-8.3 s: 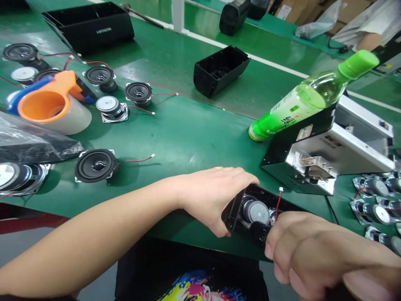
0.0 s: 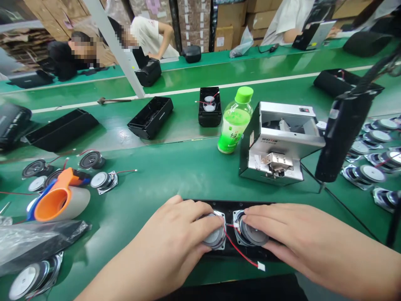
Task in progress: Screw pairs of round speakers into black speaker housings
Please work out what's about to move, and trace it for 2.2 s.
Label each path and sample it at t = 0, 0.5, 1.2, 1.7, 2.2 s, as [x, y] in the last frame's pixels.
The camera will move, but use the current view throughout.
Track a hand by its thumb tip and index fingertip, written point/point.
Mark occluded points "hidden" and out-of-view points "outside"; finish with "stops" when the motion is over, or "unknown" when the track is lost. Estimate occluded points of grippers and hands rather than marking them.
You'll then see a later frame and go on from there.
round speaker with red wire: [214, 231] [212, 223] [211, 219] [210, 221] [211, 223]
round speaker with red wire: [251, 228] [242, 222] stops
left hand: [202, 234]/[224, 225] [209, 227]/[219, 220] [206, 221]/[215, 213] [201, 229]/[215, 214] [205, 236]/[211, 215]
right hand: [264, 236]/[242, 225] [259, 233]/[236, 225] [262, 234]/[240, 221] [260, 233]/[237, 222] [253, 231]/[239, 224]

